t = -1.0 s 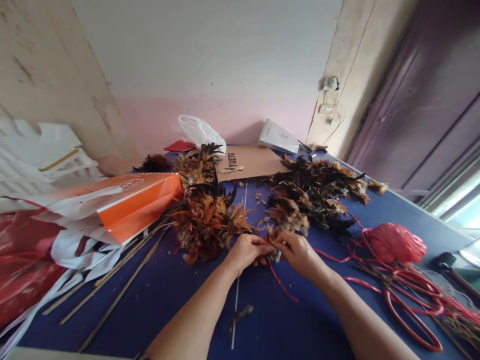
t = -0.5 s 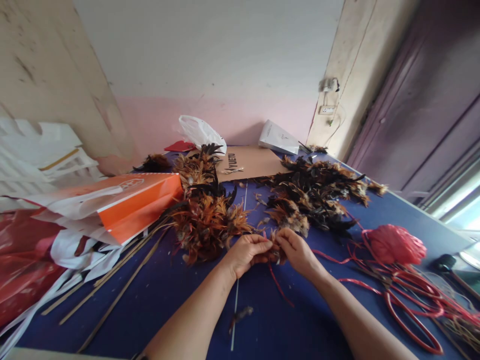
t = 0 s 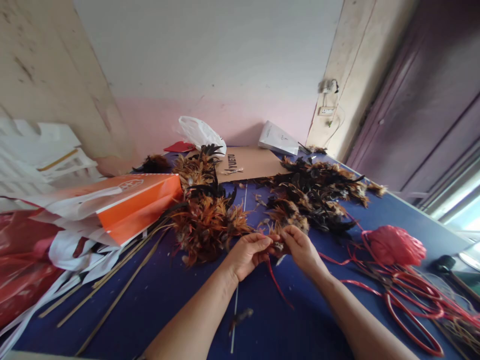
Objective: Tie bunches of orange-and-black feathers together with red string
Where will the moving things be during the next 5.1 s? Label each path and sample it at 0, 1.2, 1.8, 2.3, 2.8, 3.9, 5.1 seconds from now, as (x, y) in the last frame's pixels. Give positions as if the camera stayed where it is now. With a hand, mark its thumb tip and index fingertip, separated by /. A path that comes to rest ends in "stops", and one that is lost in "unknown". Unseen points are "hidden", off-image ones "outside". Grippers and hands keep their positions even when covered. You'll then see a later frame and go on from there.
left hand: (269, 241)/(269, 242) (276, 255)/(277, 261) (274, 244)/(273, 253) (274, 252)/(270, 247) (275, 251)/(277, 246) (270, 248)/(283, 235) (266, 242)/(275, 236)
right hand: (281, 232)/(281, 238) (271, 246)/(274, 251) (274, 243)/(273, 243) (275, 248)/(275, 252) (276, 248)/(269, 247) (276, 250)/(271, 251) (273, 245)/(270, 244)

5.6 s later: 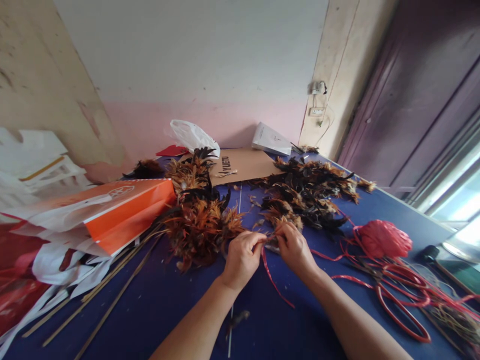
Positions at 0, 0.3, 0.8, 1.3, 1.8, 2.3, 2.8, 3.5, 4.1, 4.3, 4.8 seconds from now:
small orange feather bunch: (273, 240) (274, 240) (277, 221) (258, 221) (270, 225) (273, 228) (272, 228) (270, 227) (268, 225) (270, 226) (261, 219)
left hand: (261, 242)/(269, 239) (262, 242)/(268, 241) (257, 232)/(267, 243) (265, 238)/(263, 240) (271, 243)/(271, 244) (271, 243)/(267, 241) (272, 242)/(269, 239) (270, 242)/(267, 237) (268, 240)/(267, 237) (270, 243)/(268, 237) (258, 234)/(258, 233)
right hand: (281, 236)/(278, 239) (282, 235)/(277, 238) (283, 236)/(276, 235) (278, 230)/(275, 230) (270, 239)/(269, 238) (270, 239)/(269, 237) (271, 238)/(268, 235) (268, 238)/(267, 237) (270, 236)/(269, 239) (270, 235)/(271, 238) (271, 234)/(271, 235)

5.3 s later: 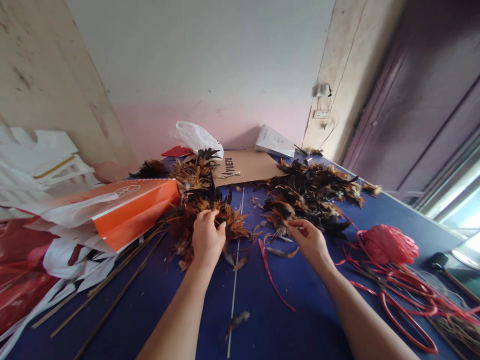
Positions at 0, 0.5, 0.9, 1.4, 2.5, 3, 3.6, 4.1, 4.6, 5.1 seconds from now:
orange and grey feather bunch: hidden hidden hidden (268, 238) (271, 250) (271, 253) (256, 231) (261, 230) (258, 231) (254, 226)
short piece of red string: (271, 281) (271, 284) (270, 288) (269, 288) (271, 290) (272, 291) (268, 290) (269, 291) (269, 291) (264, 291)
left hand: (223, 221)/(221, 212) (270, 257)/(277, 257) (269, 251)/(275, 252) (272, 245)/(268, 243) (269, 250)/(273, 250) (276, 261)/(275, 261) (264, 240)/(261, 239) (266, 244)/(265, 243) (264, 241)/(262, 242) (260, 237)/(259, 240)
right hand: (289, 227)/(289, 226) (291, 240)/(289, 239) (286, 234)/(285, 238) (270, 241)/(270, 246) (285, 257)/(281, 260) (279, 247)/(277, 249) (267, 247)/(267, 247) (265, 248)/(264, 253) (275, 241)/(272, 243) (286, 230)/(286, 233)

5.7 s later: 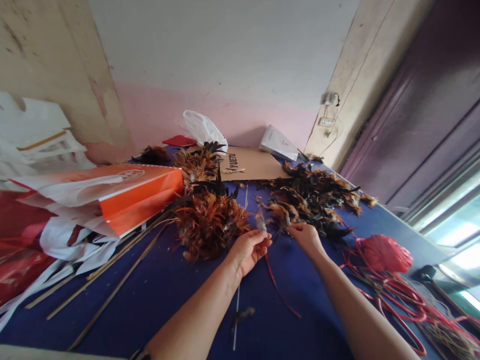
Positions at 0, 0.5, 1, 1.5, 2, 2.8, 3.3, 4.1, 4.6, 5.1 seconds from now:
orange and grey feather bunch: (261, 222) (269, 223) (271, 226) (269, 225) (270, 223) (262, 224) (268, 224) (273, 222) (255, 219) (256, 219)
left hand: (266, 233)/(267, 235) (271, 236)/(270, 236) (274, 238)/(272, 237) (272, 237)/(271, 236) (275, 237)/(274, 236) (270, 231)/(273, 230) (276, 234)/(281, 237) (278, 237)/(284, 237) (263, 228)/(263, 228) (263, 229)/(264, 229)
right hand: (288, 228)/(288, 233) (276, 233)/(278, 240) (275, 239)/(274, 243) (275, 238)/(273, 246) (276, 240)/(274, 246) (277, 235)/(273, 241) (279, 236)/(278, 248) (277, 240)/(275, 256) (287, 236)/(283, 237) (289, 231)/(289, 234)

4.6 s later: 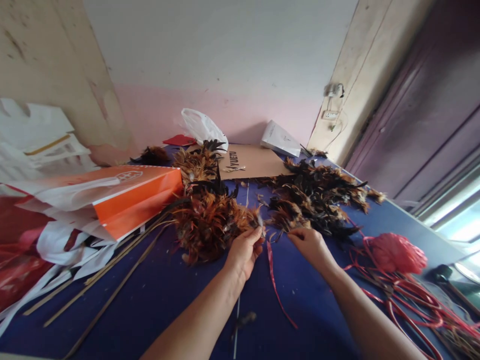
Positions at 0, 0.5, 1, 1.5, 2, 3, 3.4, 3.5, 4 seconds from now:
orange and grey feather bunch: (255, 219) (256, 219) (261, 223) (264, 228) (269, 226) (259, 222) (256, 222) stops
left hand: (264, 228)/(264, 228) (264, 229)/(265, 229) (269, 234)/(269, 236) (275, 238)/(273, 241) (278, 239)/(278, 241) (268, 233)/(269, 233) stops
right hand: (289, 236)/(286, 237) (292, 230)/(292, 234) (285, 233)/(284, 237) (279, 239)/(277, 243) (281, 236)/(278, 239) (294, 230)/(293, 232) (294, 230)/(293, 232) (294, 231)/(293, 233) (293, 226)/(292, 230)

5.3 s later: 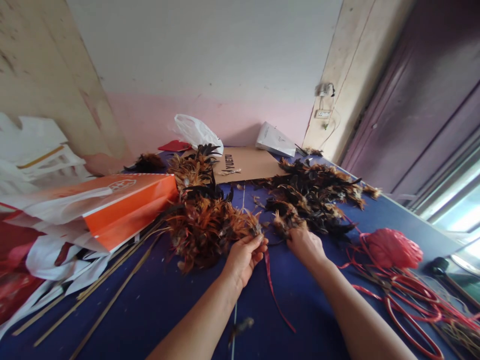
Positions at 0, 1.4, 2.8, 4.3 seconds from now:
orange and grey feather bunch: (252, 225) (272, 214) (273, 210) (263, 222)
left hand: (264, 238)/(264, 237) (281, 225)/(282, 225) (283, 222)/(282, 221) (271, 236)/(272, 236)
right hand: (291, 240)/(290, 240) (291, 233)/(292, 234) (287, 226)/(285, 230) (272, 230)/(265, 238)

